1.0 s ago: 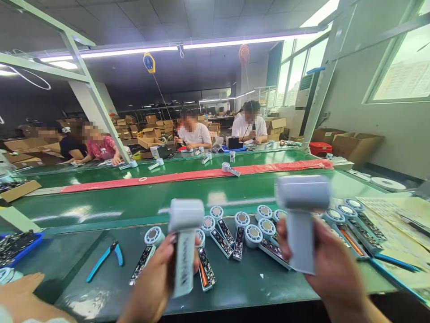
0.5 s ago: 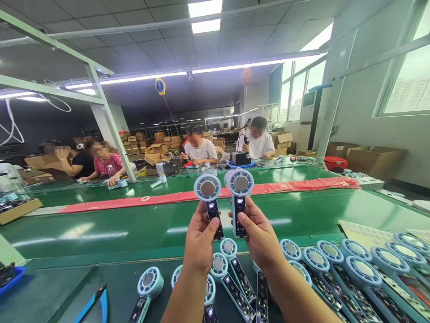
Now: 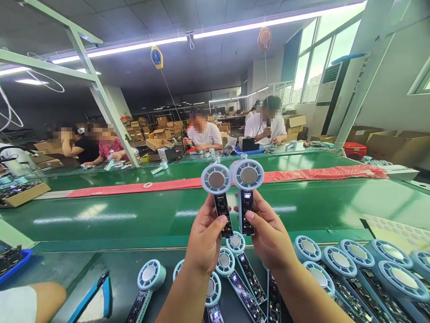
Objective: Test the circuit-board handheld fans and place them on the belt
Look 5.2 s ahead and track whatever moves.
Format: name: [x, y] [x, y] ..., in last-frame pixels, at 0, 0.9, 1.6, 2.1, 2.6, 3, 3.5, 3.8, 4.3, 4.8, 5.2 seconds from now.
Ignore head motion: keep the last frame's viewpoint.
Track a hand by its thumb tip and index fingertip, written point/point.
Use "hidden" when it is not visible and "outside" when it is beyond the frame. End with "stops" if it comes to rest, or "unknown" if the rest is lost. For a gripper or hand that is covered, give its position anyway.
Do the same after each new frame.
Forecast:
light blue handheld fan: [219, 196] [222, 198] [305, 221] [263, 173] stops
light blue handheld fan: [247, 192] [250, 192] [315, 227] [271, 168] [274, 173] stops
light blue handheld fan: [179, 272] [179, 272] [179, 272] [179, 272] [179, 272] [195, 286] [197, 293] [202, 232] [213, 203] [221, 205] [227, 192]
light blue handheld fan: [213, 301] [213, 301] [213, 301] [213, 301] [213, 301] [217, 301] [269, 274] [249, 227] [237, 195] [250, 199] [254, 192]
left hand: [227, 214]/[218, 194] [230, 216]/[223, 192] [230, 250]/[221, 203] unknown
right hand: [247, 211]/[243, 187] [247, 219]/[245, 186] [323, 236]/[292, 219] [267, 177]/[271, 175] [273, 203]/[267, 201] outside [260, 310]/[258, 284] [258, 256]/[248, 231] [246, 212]/[245, 204] [253, 199]/[242, 195] [254, 203]/[245, 194]

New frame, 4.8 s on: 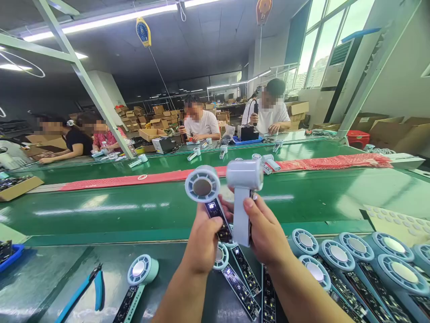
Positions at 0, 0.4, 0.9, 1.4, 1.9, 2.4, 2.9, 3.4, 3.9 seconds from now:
light blue handheld fan: [210, 201] [219, 187] [220, 188] [216, 188] [215, 188] [218, 189] [223, 189] [215, 188] [208, 188]
light blue handheld fan: [243, 193] [249, 185] [250, 179] [248, 179] [250, 179] [251, 179] [256, 178] [249, 180] [243, 182]
left hand: [227, 215]/[219, 198] [228, 204]/[218, 188] [227, 205]/[218, 185] [226, 206]/[218, 186] [226, 208]/[218, 187] [224, 208]/[216, 185] [228, 214]/[219, 187] [226, 208]/[217, 188] [221, 209]/[213, 189]
right hand: [246, 195]/[235, 189] [247, 199]/[238, 188] [246, 197]/[248, 175] [248, 199]/[249, 175] [250, 202]/[253, 176] [249, 199]/[249, 176] [254, 202]/[246, 180] [248, 201]/[246, 176] [245, 207]/[246, 178]

